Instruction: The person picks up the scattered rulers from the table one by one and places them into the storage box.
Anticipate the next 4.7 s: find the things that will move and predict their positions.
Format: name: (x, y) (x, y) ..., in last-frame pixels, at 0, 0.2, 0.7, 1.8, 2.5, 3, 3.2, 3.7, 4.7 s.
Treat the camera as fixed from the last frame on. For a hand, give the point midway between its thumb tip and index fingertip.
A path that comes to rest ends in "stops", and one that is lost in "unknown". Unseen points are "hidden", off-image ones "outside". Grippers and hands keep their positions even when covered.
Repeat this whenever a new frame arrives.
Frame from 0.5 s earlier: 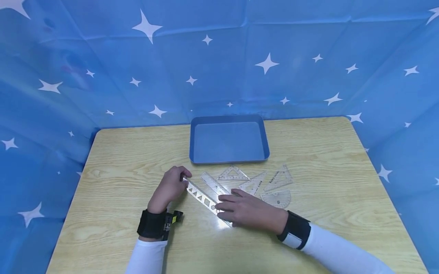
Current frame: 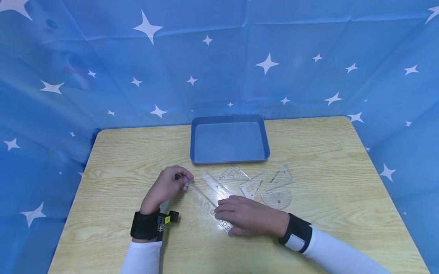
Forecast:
clear stencil ruler with shape cutouts: (207, 205) (209, 198) (212, 187) (223, 157) (223, 149) (224, 150) stops
left hand: (189, 179) (188, 175) (188, 169) (202, 162) (203, 150) (206, 151) stops
right hand: (221, 223) (220, 214) (226, 195) (242, 159) (240, 148) (241, 149) (242, 150) stops

